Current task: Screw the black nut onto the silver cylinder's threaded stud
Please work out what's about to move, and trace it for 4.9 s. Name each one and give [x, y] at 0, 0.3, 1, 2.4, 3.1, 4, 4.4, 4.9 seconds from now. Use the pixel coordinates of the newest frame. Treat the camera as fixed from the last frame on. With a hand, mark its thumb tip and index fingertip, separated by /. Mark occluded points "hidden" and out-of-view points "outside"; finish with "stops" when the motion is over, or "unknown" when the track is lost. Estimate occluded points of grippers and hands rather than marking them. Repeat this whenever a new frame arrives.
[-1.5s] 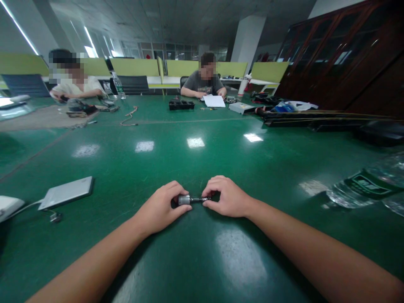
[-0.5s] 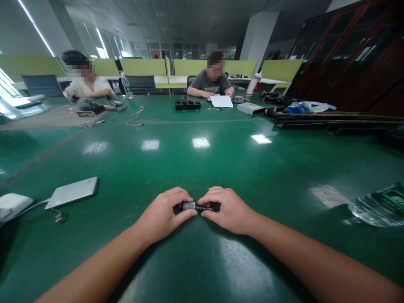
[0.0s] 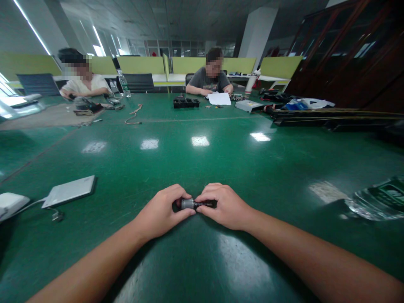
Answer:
right hand: [197, 209]/[193, 206] [199, 210]/[195, 207] [202, 210]/[197, 207] [202, 209]/[201, 206] [206, 206]/[204, 205] [206, 205]/[204, 203] [198, 211]/[195, 207] [199, 212]/[197, 209]

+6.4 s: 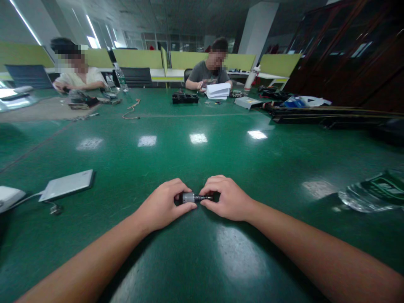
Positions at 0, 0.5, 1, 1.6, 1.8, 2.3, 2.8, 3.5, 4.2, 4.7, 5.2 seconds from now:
black nut: [204, 198] [205, 198] [207, 196] [211, 189] [207, 194] [202, 198] [203, 199] [204, 198] [205, 198] stops
right hand: [202, 202]/[201, 199] [204, 202]/[201, 199] [205, 200]/[204, 199] [209, 192]/[206, 190] [203, 199]/[199, 196] [198, 203]/[195, 199] [199, 203]/[196, 200] [202, 202]/[199, 200] [203, 202]/[201, 199] stops

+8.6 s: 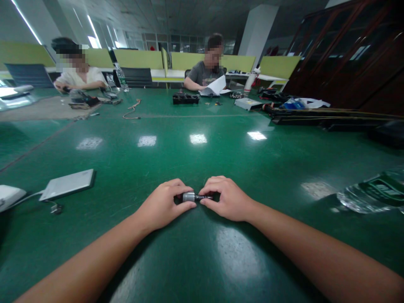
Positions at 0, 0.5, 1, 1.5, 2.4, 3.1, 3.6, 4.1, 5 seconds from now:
black nut: [204, 198] [205, 197] [206, 196] [209, 193] [210, 189] [202, 198] stops
right hand: [202, 201]/[199, 199] [203, 201]/[201, 199] [205, 200]/[202, 198] [208, 197]/[206, 196] [207, 192]/[204, 191] [199, 203]/[195, 200] [199, 204]/[195, 201] [201, 204]/[197, 201] [202, 204]/[199, 201]

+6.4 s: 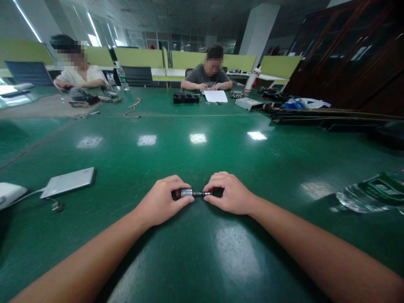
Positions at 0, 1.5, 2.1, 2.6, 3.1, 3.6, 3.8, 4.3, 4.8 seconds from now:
right hand: [206, 198]/[204, 196] [202, 198]/[199, 193] [197, 201]/[194, 197] [198, 202]/[196, 199] [200, 203]/[197, 200] [201, 202]/[199, 200] stops

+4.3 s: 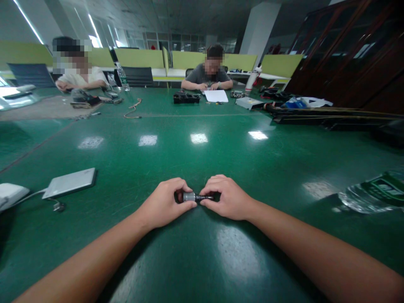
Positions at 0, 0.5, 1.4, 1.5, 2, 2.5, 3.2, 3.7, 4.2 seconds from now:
silver cylinder with threaded stud: [190, 197] [190, 197] [185, 192] [183, 190] [184, 190] [190, 197] stops
black nut: [204, 198] [205, 197] [213, 187] [213, 186] [208, 189] [202, 196] stops
left hand: [195, 203]/[191, 198] [195, 204]/[190, 198] [189, 197]/[185, 193] [188, 195]/[183, 191] [188, 196]/[184, 191] [193, 205]/[191, 197] stops
right hand: [202, 203]/[200, 200] [202, 202]/[201, 199] [211, 192]/[207, 190] [212, 189]/[209, 188] [205, 192]/[202, 189] [199, 202]/[194, 193] [198, 203]/[195, 199] [199, 202]/[198, 199] [202, 202]/[200, 199]

